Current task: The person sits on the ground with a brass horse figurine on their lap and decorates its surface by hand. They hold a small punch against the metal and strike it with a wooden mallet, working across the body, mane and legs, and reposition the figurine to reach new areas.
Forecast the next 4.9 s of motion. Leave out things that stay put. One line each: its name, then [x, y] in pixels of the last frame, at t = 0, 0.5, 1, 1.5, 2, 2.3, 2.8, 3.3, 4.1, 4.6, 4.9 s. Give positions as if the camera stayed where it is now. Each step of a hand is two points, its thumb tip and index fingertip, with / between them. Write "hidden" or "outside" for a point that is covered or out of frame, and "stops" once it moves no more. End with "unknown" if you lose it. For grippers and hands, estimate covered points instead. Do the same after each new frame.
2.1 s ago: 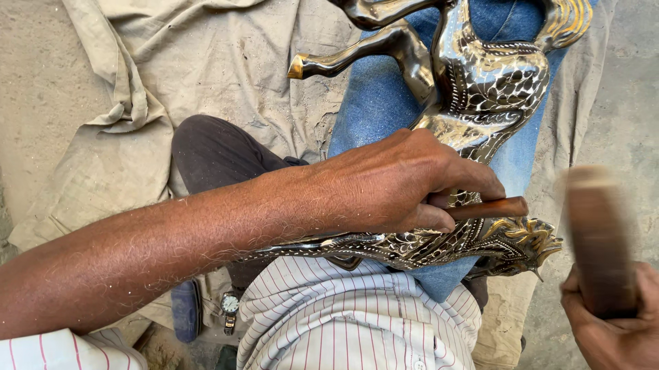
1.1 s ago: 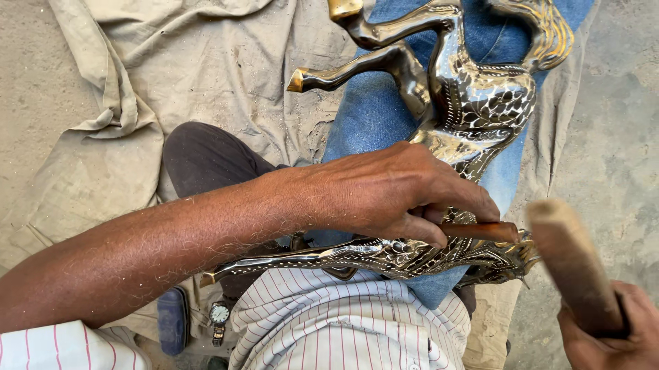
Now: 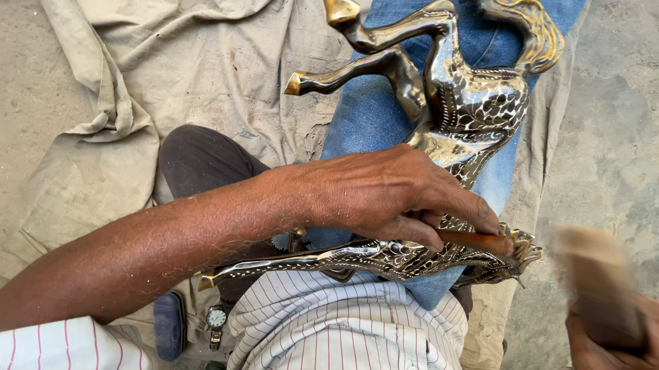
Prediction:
small brown punch: [472, 239] [487, 234] [491, 253] [381, 257] [412, 290] [496, 260] [520, 266] [511, 265] [501, 259] [506, 267] [512, 271]
dark wooden stick mallet: [600, 288] [606, 333] [544, 272] [562, 343] [557, 317] [574, 345] [568, 303] [569, 281] [566, 196] [573, 245] [568, 295]
left hand: [438, 259]/[504, 227] [454, 261]/[514, 227] [461, 274]/[525, 248] [369, 281]/[391, 243] [412, 317]/[432, 280] [476, 290]/[510, 249] [495, 290]/[548, 256] [492, 289]/[532, 253] [485, 282]/[514, 242] [486, 289]/[523, 251] [488, 299]/[531, 257]
right hand: [566, 309]/[580, 311] [551, 324]/[565, 324] [541, 321]/[558, 308] [479, 307]/[509, 300] [504, 319]/[528, 306] [532, 333]/[558, 323] [525, 300]/[543, 288] [535, 279]/[546, 280] [534, 278]/[540, 271] [536, 279]/[547, 271] [531, 290]/[545, 291]

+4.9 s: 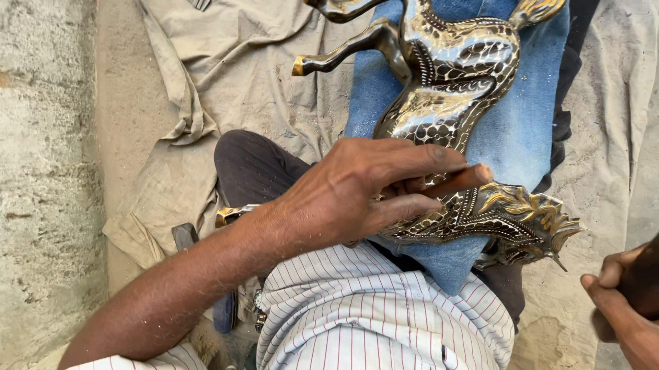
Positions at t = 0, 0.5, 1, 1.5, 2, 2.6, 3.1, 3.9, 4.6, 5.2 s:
small brown punch: [454, 183] [443, 192] [429, 198] [417, 202] [424, 222] [411, 217] [329, 187] [491, 186] [535, 198] [530, 218]
dark wooden stick mallet: [638, 288] [628, 282] [594, 215] [614, 220] [627, 319] [615, 258] [631, 239] [604, 289] [596, 280] [631, 289]
left hand: [436, 216]/[468, 165] [421, 223]/[457, 173] [413, 218]/[446, 179] [401, 221]/[435, 178] [400, 237]/[452, 205] [390, 237]/[435, 198] [340, 211]/[348, 175] [463, 211]/[504, 168] [514, 214]/[545, 191] [498, 229]/[556, 208]
right hand: [586, 281]/[605, 282] [572, 271]/[587, 280] [604, 257]/[622, 256] [615, 270]/[629, 261] [573, 289]/[599, 294] [582, 291]/[608, 289] [566, 282]/[585, 275] [525, 304]/[553, 287] [508, 307]/[533, 296] [557, 323]/[580, 315]

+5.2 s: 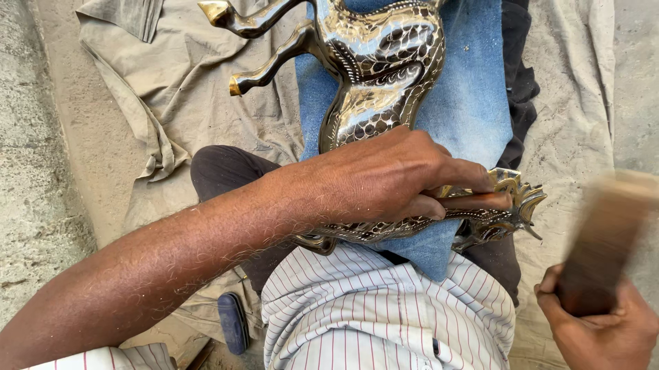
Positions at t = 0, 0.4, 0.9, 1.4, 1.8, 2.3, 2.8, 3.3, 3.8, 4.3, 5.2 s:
small brown punch: [472, 202] [472, 205] [470, 199] [470, 196] [469, 194] [466, 192] [466, 191] [467, 187] [462, 190] [460, 189] [461, 211]
dark wooden stick mallet: [608, 245] [622, 257] [586, 236] [602, 276] [567, 223] [591, 221] [600, 267] [604, 257] [601, 254] [601, 273] [546, 236]
left hand: [444, 219]/[494, 188] [436, 221]/[489, 193] [438, 221]/[494, 189] [442, 219]/[487, 188] [448, 219]/[485, 189] [445, 210]/[480, 185] [441, 198]/[474, 183] [443, 207]/[471, 182] [447, 212]/[477, 185] [447, 210]/[462, 185] [440, 228]/[486, 196]
right hand: [543, 291]/[562, 280] [547, 277]/[562, 270] [542, 270]/[560, 265] [539, 268]/[564, 257] [551, 267]/[573, 263] [551, 260]/[566, 248] [548, 254]/[575, 245] [548, 252]/[569, 245] [535, 248]/[558, 234] [542, 263]/[572, 256] [525, 268]/[554, 261]

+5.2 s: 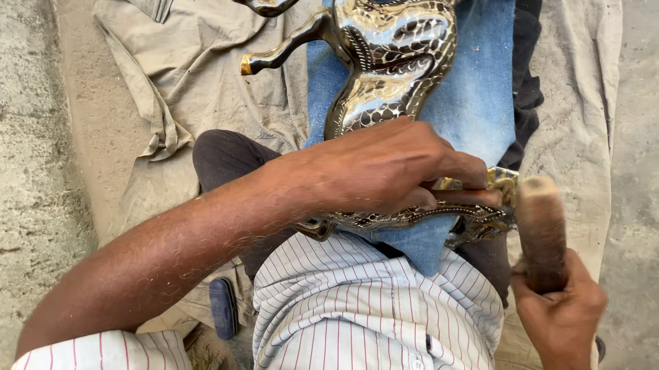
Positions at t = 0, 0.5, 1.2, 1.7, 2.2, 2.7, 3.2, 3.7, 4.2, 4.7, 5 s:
small brown punch: [463, 197] [421, 172] [446, 175] [448, 175] [452, 178] [454, 180] [462, 182] [462, 184] [461, 188] [456, 177] [430, 163]
dark wooden stick mallet: [542, 234] [613, 234] [569, 144] [619, 140] [558, 185] [561, 178] [614, 207] [609, 249] [603, 253] [602, 262] [612, 236]
left hand: [442, 213]/[489, 183] [421, 203]/[427, 158] [436, 197]/[448, 152] [436, 202]/[452, 151] [437, 207]/[459, 155] [436, 207]/[464, 160] [441, 208]/[470, 167] [439, 210]/[475, 165] [436, 212]/[482, 172] [444, 203]/[465, 160] [425, 198]/[430, 152]
right hand: [519, 265]/[547, 258] [546, 265]/[573, 257] [584, 221]/[592, 214] [583, 224]/[584, 219] [577, 231]/[579, 223] [571, 240]/[584, 225] [568, 249]/[576, 236] [556, 253]/[571, 238] [546, 253]/[564, 253] [541, 261]/[566, 253] [563, 240]/[585, 230]

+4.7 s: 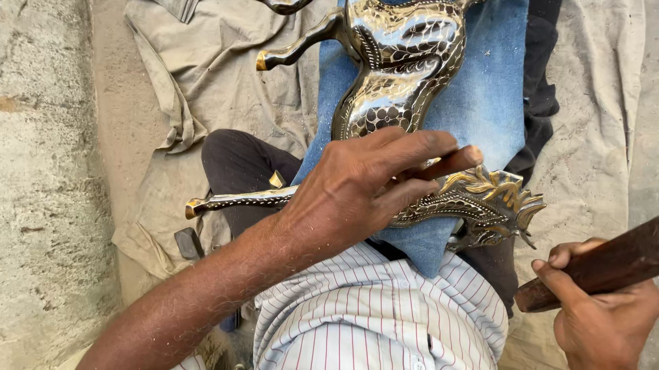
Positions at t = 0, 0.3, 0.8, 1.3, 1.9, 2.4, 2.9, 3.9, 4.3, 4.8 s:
engraved brass horse figurine: [382, 103] [382, 103] [382, 103] [382, 103] [382, 103] [382, 103] [383, 115] [385, 90] [386, 86] [387, 76]
small brown punch: [446, 166] [423, 155] [432, 161] [452, 194] [455, 224] [303, 139] [295, 179] [380, 152] [377, 142] [317, 199]
dark wooden stick mallet: [602, 267] [618, 246] [584, 159] [607, 265] [520, 278] [518, 272] hidden hidden hidden hidden
left hand: [434, 193]/[454, 149] [418, 189]/[423, 143] [420, 190]/[432, 143] [435, 208]/[471, 173] [443, 233]/[460, 221] [307, 172]/[302, 126] [287, 198]/[302, 176] [384, 166]/[397, 182] [379, 155]/[396, 170] [317, 206]/[324, 191]
right hand: [539, 264]/[565, 257] [568, 247]/[590, 238] [598, 214]/[611, 204] [551, 271]/[575, 260] [485, 308]/[503, 306] [506, 274]/[530, 265] [508, 231]/[510, 214] outside [520, 182]/[541, 173] [428, 201]/[445, 197]

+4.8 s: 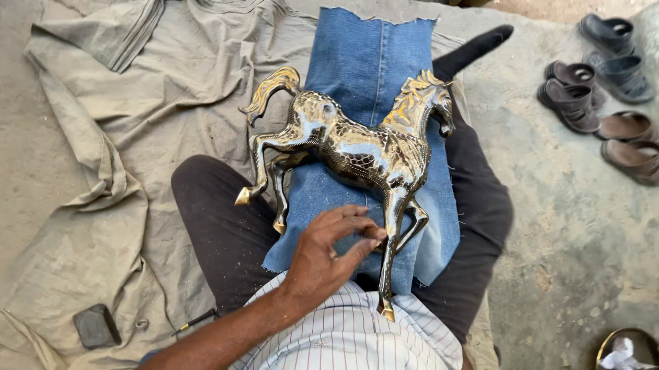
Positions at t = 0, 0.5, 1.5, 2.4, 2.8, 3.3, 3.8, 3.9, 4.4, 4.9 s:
small brown punch: [371, 235] [371, 144] [408, 156] [412, 159] [415, 160] [417, 165] stops
dark wooden stick mallet: hidden [564, 253] [586, 215] [535, 188] [571, 194] [558, 198] [582, 216] [541, 202] [566, 206] [594, 233]
left hand: [373, 240]/[374, 229] [378, 172]/[378, 154] [406, 175]/[412, 138] [406, 175]/[420, 145] [405, 173]/[419, 145] [401, 180]/[425, 143] [402, 183]/[429, 145] [402, 184]/[429, 146] [400, 183]/[428, 148] [403, 184]/[433, 151]
right hand: [404, 235]/[410, 232] [421, 182]/[427, 184] [548, 211]/[567, 216] [557, 212]/[566, 210] [557, 215]/[568, 212] [564, 227]/[572, 226] [551, 220]/[563, 212] [550, 219]/[560, 213] [560, 231]/[570, 226] [557, 234]/[568, 235]

